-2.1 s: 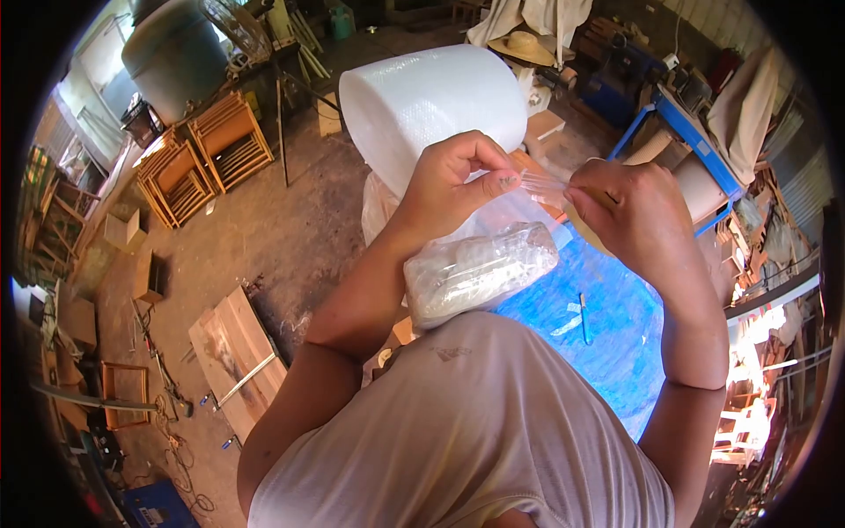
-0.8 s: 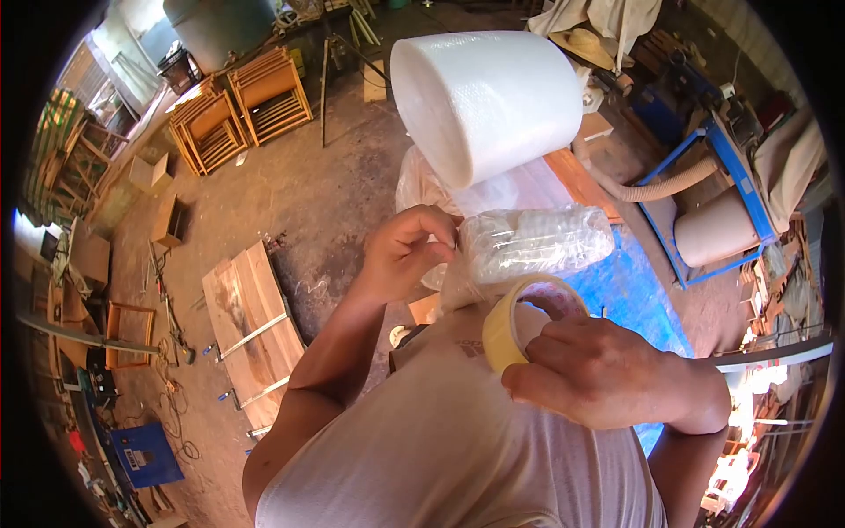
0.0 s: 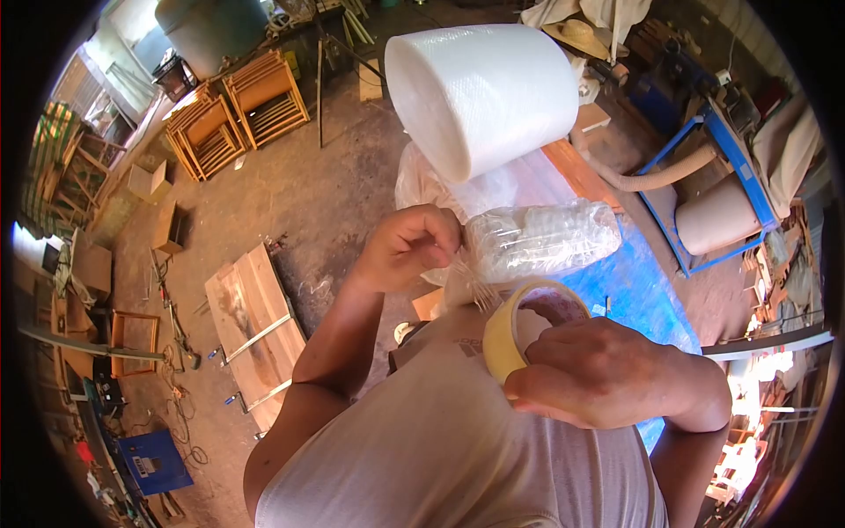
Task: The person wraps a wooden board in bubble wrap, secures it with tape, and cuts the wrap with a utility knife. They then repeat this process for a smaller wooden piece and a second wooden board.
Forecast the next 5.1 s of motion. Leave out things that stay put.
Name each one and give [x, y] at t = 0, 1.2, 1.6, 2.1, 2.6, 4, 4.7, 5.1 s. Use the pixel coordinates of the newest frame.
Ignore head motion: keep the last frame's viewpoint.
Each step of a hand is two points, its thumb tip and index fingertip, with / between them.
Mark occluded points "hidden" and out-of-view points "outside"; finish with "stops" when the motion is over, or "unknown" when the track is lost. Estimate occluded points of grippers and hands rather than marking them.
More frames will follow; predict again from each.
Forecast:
bubble-wrapped wooden board: [532, 246] [534, 240] [539, 227] [545, 218] [513, 219] [485, 238] [518, 244] [506, 271]
roll of clear packing tape: [536, 333] [547, 309] [546, 297] [576, 278] [632, 247] [626, 206] [606, 221] [623, 218]
left hand: [447, 258]/[443, 254] [466, 226]/[460, 210] [451, 259]/[476, 191] [515, 271]/[509, 196] [485, 253]/[478, 187] [455, 289]/[452, 231] [501, 302]/[444, 208] [483, 333]/[429, 232]
right hand: [540, 401]/[537, 389] [548, 372]/[551, 360] [551, 362]/[536, 349] [571, 352]/[554, 325] [604, 292]/[620, 251] [606, 234]/[632, 198] [599, 259]/[600, 213] [624, 270]/[617, 219]

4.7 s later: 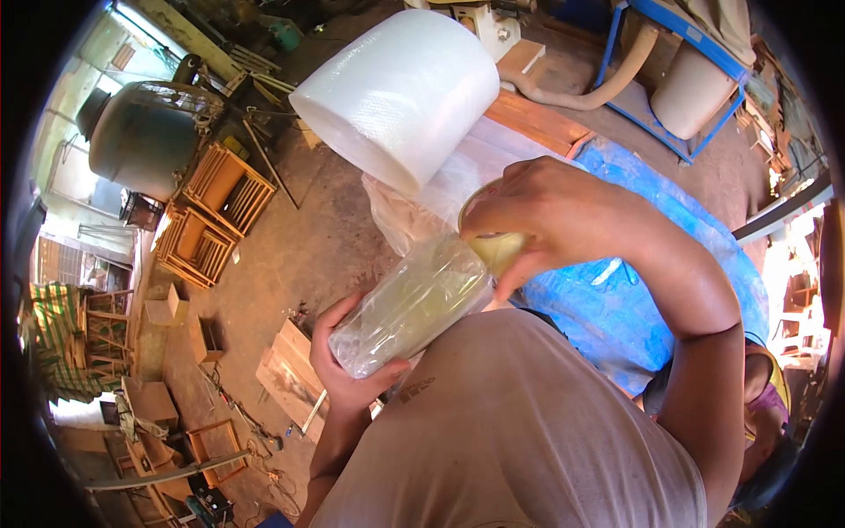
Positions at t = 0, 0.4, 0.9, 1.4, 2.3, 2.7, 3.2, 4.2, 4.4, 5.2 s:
bubble-wrapped wooden board: [412, 304] [412, 333] [422, 368] [397, 399] [435, 378] [437, 389] [428, 388] [399, 383] [396, 387] [354, 387]
roll of clear packing tape: [495, 235] [519, 219] [417, 257] [398, 318] [365, 304] [309, 391] [294, 435] [318, 447] [319, 446] [318, 436]
left hand: [412, 368]/[345, 292] [411, 395]/[342, 320] [424, 429]/[351, 345] [326, 347]/[367, 269] [349, 278]/[369, 254] [306, 376]/[337, 355] [293, 419]/[329, 390] [319, 448]/[343, 402] [317, 443]/[338, 396] [317, 430]/[332, 383]
right hand: [502, 282]/[484, 230] [544, 276]/[509, 226] [482, 301]/[455, 257] [467, 345]/[432, 307] [487, 382]/[466, 313] [486, 382]/[466, 333] [478, 373]/[465, 334] [487, 418]/[438, 312] [484, 408]/[426, 326] [426, 411]/[363, 341]

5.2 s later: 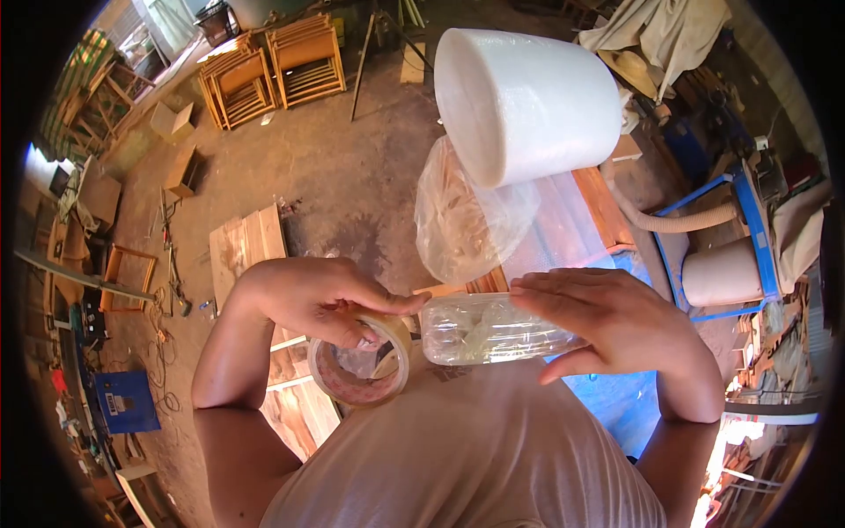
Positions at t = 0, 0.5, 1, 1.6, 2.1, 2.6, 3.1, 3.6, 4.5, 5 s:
bubble-wrapped wooden board: [491, 329] [474, 329] [469, 314] [531, 256] [531, 228] [542, 252] [515, 253] [474, 282] [505, 355] [537, 341]
roll of clear packing tape: [360, 356] [372, 352] [390, 336] [413, 321] [547, 327] [643, 276] [621, 242] [607, 253] [596, 273] [591, 282]
left hand: [362, 349]/[422, 308] [381, 343]/[428, 301] [398, 322]/[431, 283] [500, 263]/[497, 165] [508, 233]/[541, 180] [516, 257]/[563, 214] [493, 304]/[483, 199] [460, 338]/[428, 245] [561, 330]/[586, 271] [625, 296]/[573, 244]
right hand: [548, 382]/[524, 291] [481, 378]/[453, 293] [466, 347]/[443, 274] [428, 377]/[436, 363] [517, 384]/[558, 373] [608, 301]/[635, 290] [596, 277]/[604, 228] [589, 310]/[600, 270] [562, 336]/[580, 302] [641, 312]/[665, 284]

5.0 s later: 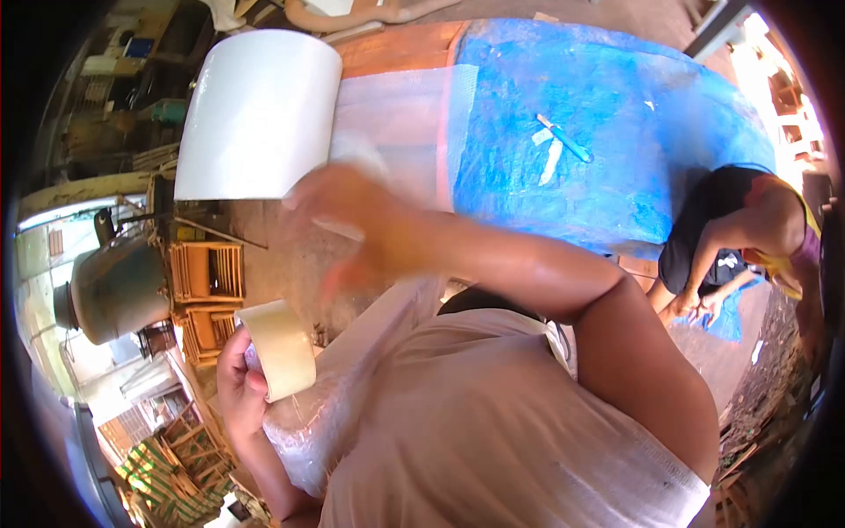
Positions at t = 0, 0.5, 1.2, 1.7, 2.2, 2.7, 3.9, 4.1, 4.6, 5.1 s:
bubble-wrapped wooden board: [346, 383] [377, 315] [373, 357] [380, 409] [397, 414] [394, 400] [396, 418] [393, 425] [373, 432] [307, 430]
roll of clear packing tape: [276, 350] [291, 333] [305, 290] [315, 324] [292, 295] [253, 304] [267, 280] [259, 292] [247, 306] [229, 342]
blue utility knife: [564, 139] [551, 128] [465, 281] [432, 326] [399, 335] [357, 306] [571, 158] stops
left hand: [253, 386]/[260, 322] [260, 343]/[264, 316] [279, 286]/[275, 264] [292, 322]/[284, 297] [285, 308]/[279, 286] [245, 318]/[248, 294] [233, 308]/[257, 265] [240, 307]/[265, 267] [231, 322]/[251, 273] [227, 348]/[241, 304]
right hand: [323, 295]/[294, 231] [559, 141]/[563, 134] [485, 293]/[447, 279] [456, 332]/[445, 309] [430, 392]/[382, 322] [359, 339]/[365, 300] [336, 322]/[284, 293] [307, 320]/[273, 296] [282, 314]/[260, 310] [251, 356]/[238, 364]

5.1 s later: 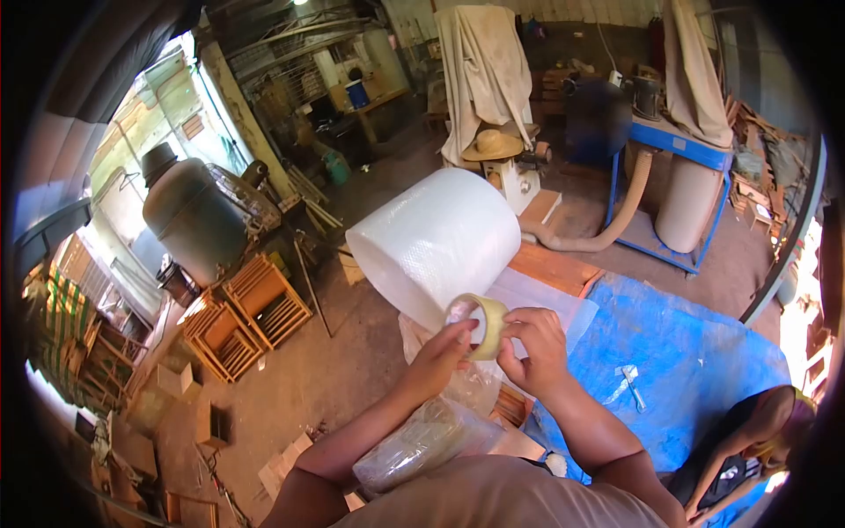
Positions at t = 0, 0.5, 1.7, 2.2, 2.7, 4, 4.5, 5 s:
bubble-wrapped wooden board: [425, 442] [417, 454] [533, 417] [552, 399] [582, 435] [498, 504] [362, 381] [460, 313]
roll of clear packing tape: [475, 327] [486, 381] [575, 334] [671, 334] [725, 321] [730, 521] [596, 429] [579, 422]
left hand: [462, 331]/[475, 322] [394, 316]/[412, 290] unknown
right hand: [505, 340]/[509, 333] [515, 379]/[522, 375] [602, 322]/[609, 318] [660, 298]/[661, 293] [716, 300]/[725, 287] unknown

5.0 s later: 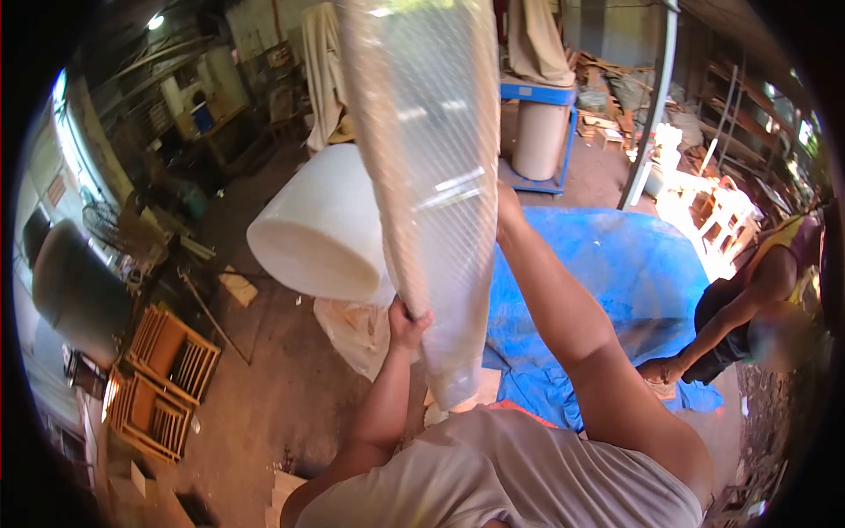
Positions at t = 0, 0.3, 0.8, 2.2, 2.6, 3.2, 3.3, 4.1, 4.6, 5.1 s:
bubble-wrapped wooden board: [433, 198] [486, 200] [469, 247] [466, 262] [461, 258] [454, 218] [462, 180] [486, 183] [488, 202] [520, 207]
roll of clear packing tape: [541, 273] [532, 278] [517, 286] [555, 314] [579, 296] [569, 188] [569, 188] hidden hidden hidden
left hand: [429, 312]/[414, 285] [466, 278]/[436, 252] [455, 285]/[432, 263] [409, 220]/[396, 203] [413, 204]/[421, 196] [437, 227]/[411, 214] [439, 223]/[412, 205] [452, 236]/[436, 202] [448, 267]/[448, 202] [490, 272]/[494, 220]
right hand: [478, 176]/[466, 181] [513, 254]/[503, 255] [522, 292]/[516, 293] [567, 308]/[568, 308] [584, 287]/[586, 283] [514, 143]/[498, 130] [491, 148]/[469, 128] [487, 141]/[452, 109] [466, 172]/[457, 165] [507, 154]/[501, 136]

